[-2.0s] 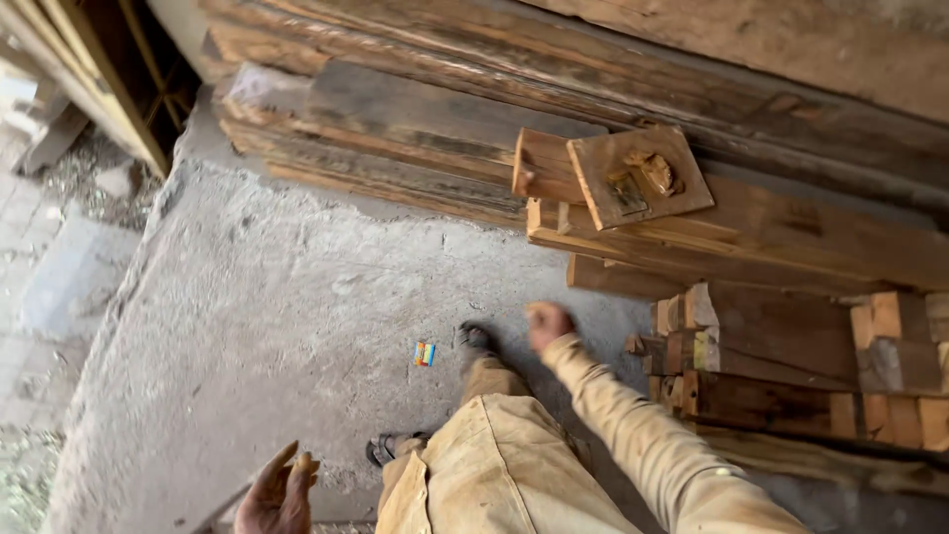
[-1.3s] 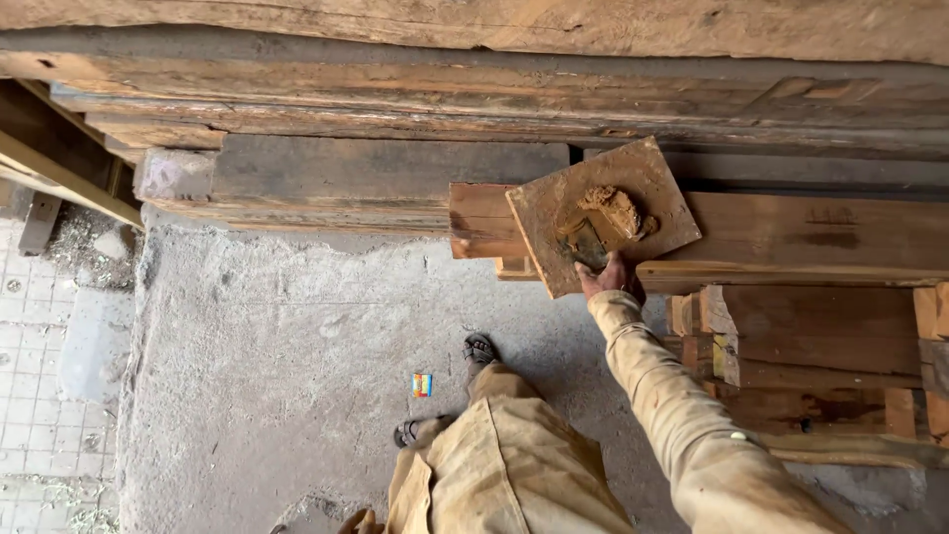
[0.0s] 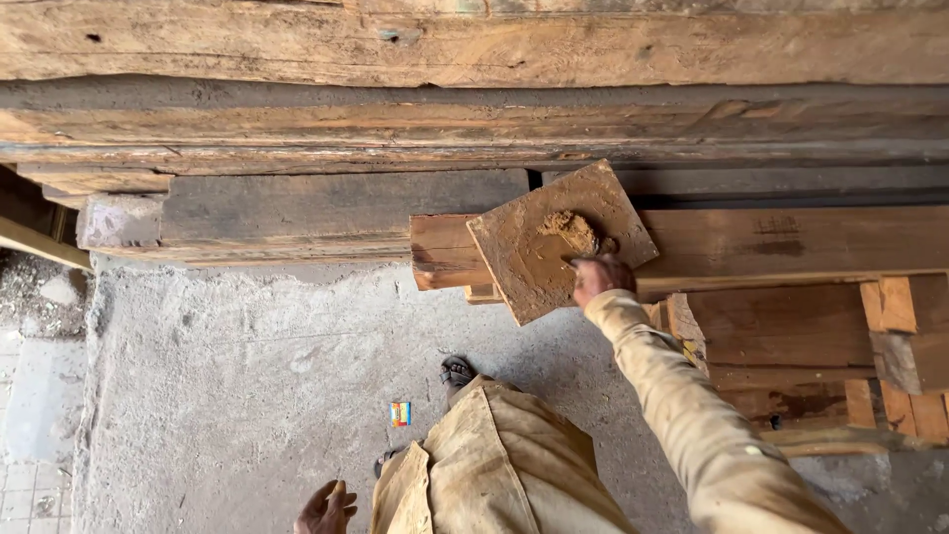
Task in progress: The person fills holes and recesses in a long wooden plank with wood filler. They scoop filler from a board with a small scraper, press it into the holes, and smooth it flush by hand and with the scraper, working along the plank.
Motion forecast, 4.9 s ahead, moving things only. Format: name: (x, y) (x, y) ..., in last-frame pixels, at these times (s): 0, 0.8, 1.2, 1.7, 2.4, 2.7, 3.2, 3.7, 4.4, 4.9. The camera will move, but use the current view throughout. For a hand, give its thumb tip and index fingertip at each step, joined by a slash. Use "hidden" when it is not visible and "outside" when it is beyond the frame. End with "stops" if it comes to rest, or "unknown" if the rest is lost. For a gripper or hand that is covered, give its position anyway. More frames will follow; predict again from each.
small flat metal scraper: (581, 263) (576, 241) (561, 238) (579, 242) (530, 339) (498, 326) (288, 433) outside outside outside
left hand: (342, 484)/(333, 486) (345, 486)/(339, 489) (341, 495)/(335, 497) (349, 505)/(342, 509) (421, 507)/(416, 506) (411, 504)/(408, 494) outside outside outside outside
right hand: (590, 273)/(579, 258) (574, 260)/(574, 266) (571, 261)/(563, 258) (585, 284)/(587, 278) (544, 329)/(542, 308) (496, 315)/(495, 311) (282, 432)/(285, 414) outside outside outside

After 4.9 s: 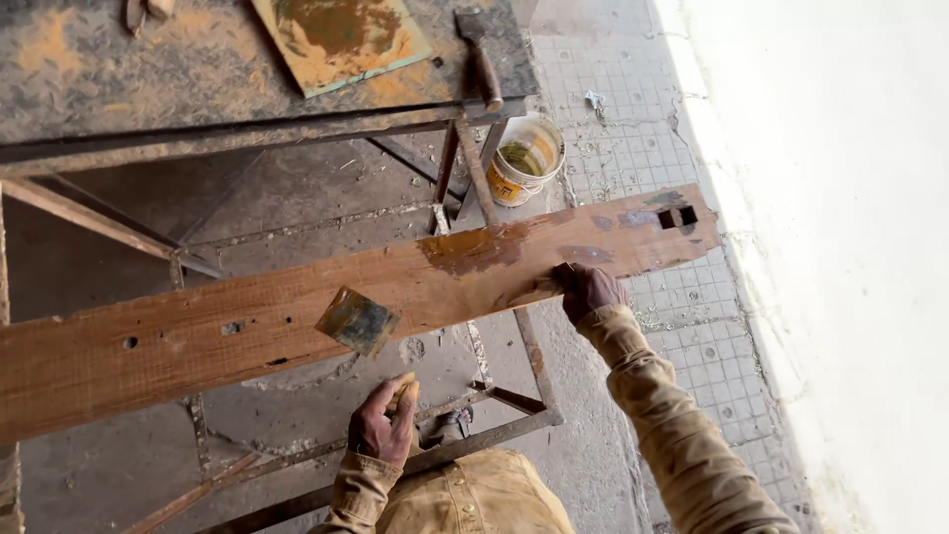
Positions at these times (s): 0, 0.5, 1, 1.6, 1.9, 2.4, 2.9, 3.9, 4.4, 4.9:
small flat metal scraper: (556, 282) (507, 265) (486, 236) (490, 239) (493, 241) (465, 240) (492, 250) (438, 264) (433, 267) (486, 243)
left hand: (412, 390)/(408, 377) (372, 346)/(371, 331) (323, 315)/(322, 301) (317, 303)/(319, 292) (315, 300)/(319, 289) (318, 300)/(322, 291) (321, 300)/(325, 290) (326, 297)/(332, 287) stops
right hand: (568, 280)/(552, 274) (508, 276)/(490, 267) (500, 256)/(487, 233) (496, 258)/(493, 241) (495, 262)/(492, 240) (474, 257)/(468, 234) (493, 268)/(489, 247) (449, 279)/(437, 256) (452, 273)/(441, 254) (492, 255)/(495, 235)

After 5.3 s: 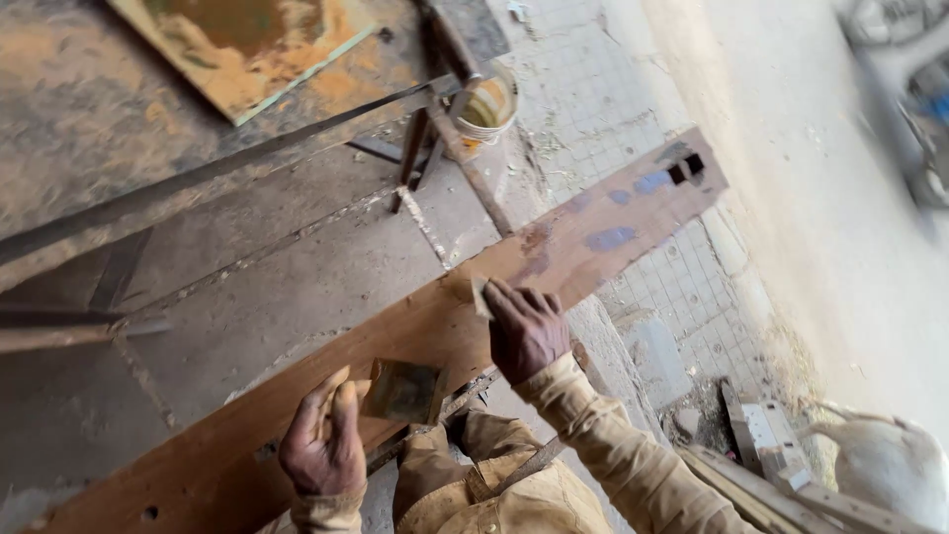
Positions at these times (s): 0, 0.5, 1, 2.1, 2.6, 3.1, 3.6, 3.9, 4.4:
small flat metal scraper: (483, 297) (480, 301) (510, 315) (487, 228) (447, 241) hidden hidden hidden hidden
right hand: (494, 314)/(487, 281) (482, 327)/(489, 296) (527, 338)/(506, 310) (498, 219)/(498, 218) (460, 234)/(468, 238) (447, 289)/(454, 279) (426, 301)/(439, 287) (419, 302)/(436, 289) (408, 311)/(424, 300)

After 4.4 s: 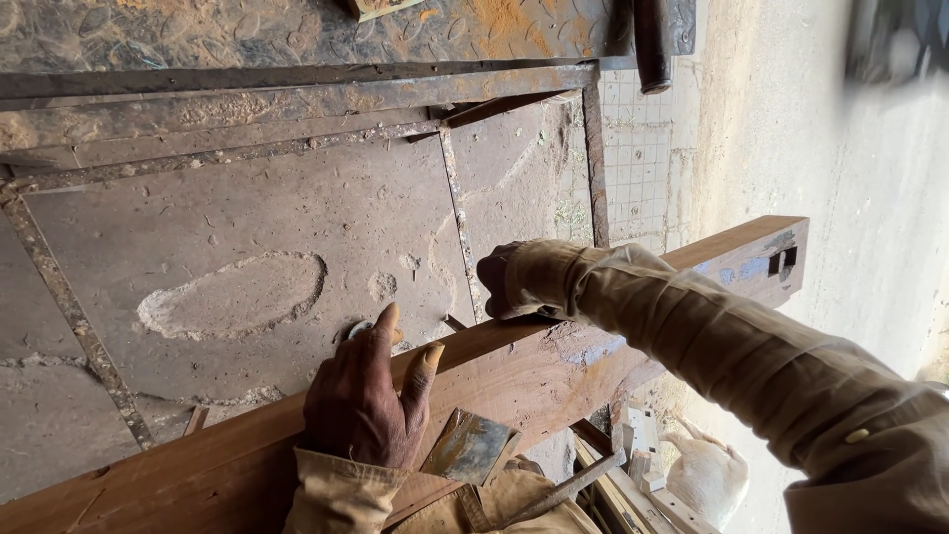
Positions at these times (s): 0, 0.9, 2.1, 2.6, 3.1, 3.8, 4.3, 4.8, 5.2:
small flat metal scraper: hidden (611, 231) (626, 350) (604, 362) (590, 357) (606, 344) (591, 350) (675, 345) (586, 366)
left hand: (434, 351)/(388, 306) (435, 357)/(397, 326) (436, 335)/(405, 317) stops
right hand: (498, 306)/(512, 296) (623, 250)/(611, 222) (633, 379)/(638, 354) (611, 399)/(616, 363) (610, 372)/(595, 361) (632, 355)/(621, 346) (620, 361)/(603, 354) (698, 366)/(703, 342) (602, 396)/(597, 371)

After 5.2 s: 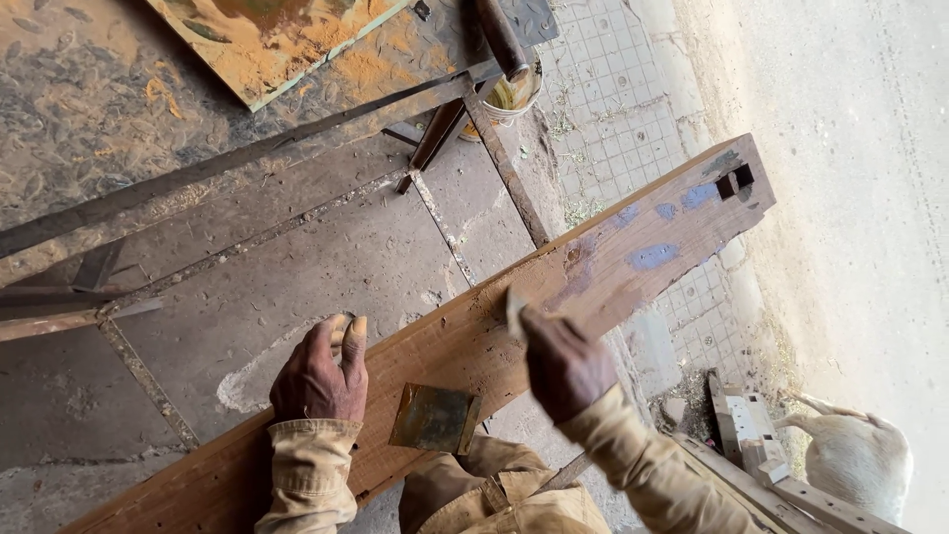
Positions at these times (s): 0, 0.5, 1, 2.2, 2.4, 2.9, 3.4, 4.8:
small flat metal scraper: (516, 313) (559, 230) (484, 232) hidden hidden (465, 209) (539, 273) (692, 325)
left hand: (362, 323)/(343, 321) (367, 331)/(343, 328) (368, 333)/(343, 330) (347, 334)/(334, 338) (347, 335)/(335, 341) (348, 337)/(340, 344) (366, 332)/(351, 338) (412, 506)/(407, 494)
right hand: (540, 334)/(528, 314) (569, 225)/(579, 226) (505, 234)/(510, 233) (431, 287)/(443, 273) (422, 297)/(426, 280) (475, 211)/(467, 210) (565, 289)/(558, 268) (682, 357)/(701, 325)

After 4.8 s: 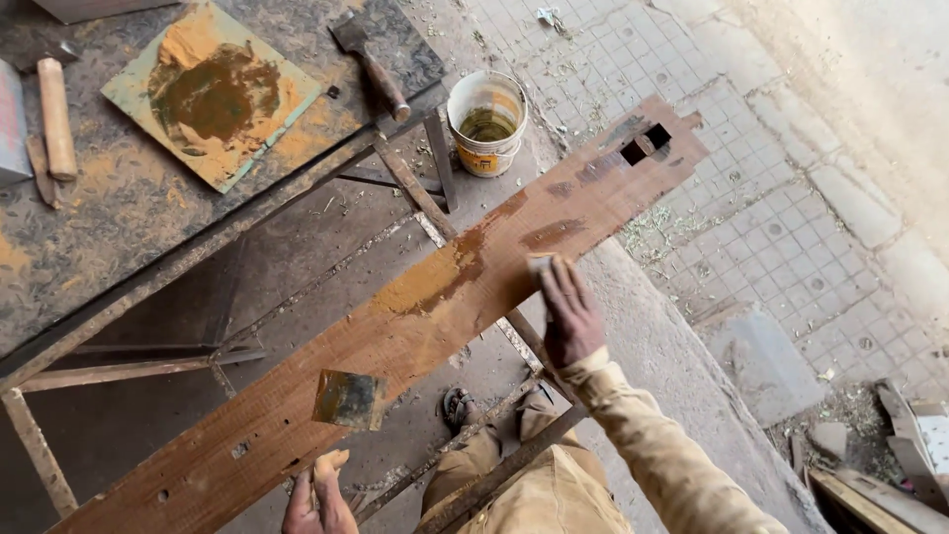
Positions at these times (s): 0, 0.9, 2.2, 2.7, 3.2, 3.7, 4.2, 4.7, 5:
small flat metal scraper: (544, 270) (581, 277) (497, 341) (575, 225) (539, 251) (533, 269) (537, 257) (530, 270) (523, 249)
left hand: (321, 461)/(336, 459) (328, 434)/(352, 428) (349, 437)/(367, 430) (352, 454)/(368, 447) (355, 446)/(372, 440) (357, 439)/(374, 434) (362, 436)/(379, 432) (361, 433)/(379, 434) (367, 439)/(384, 439)
right hand: (552, 304)/(546, 267) (590, 285)/(588, 270) (507, 341)/(482, 354) (578, 229)/(561, 216) (560, 259)/(537, 243) (556, 272)/(532, 258) (563, 269)/(537, 244) (557, 277)/(528, 255) (546, 255)/(522, 236)

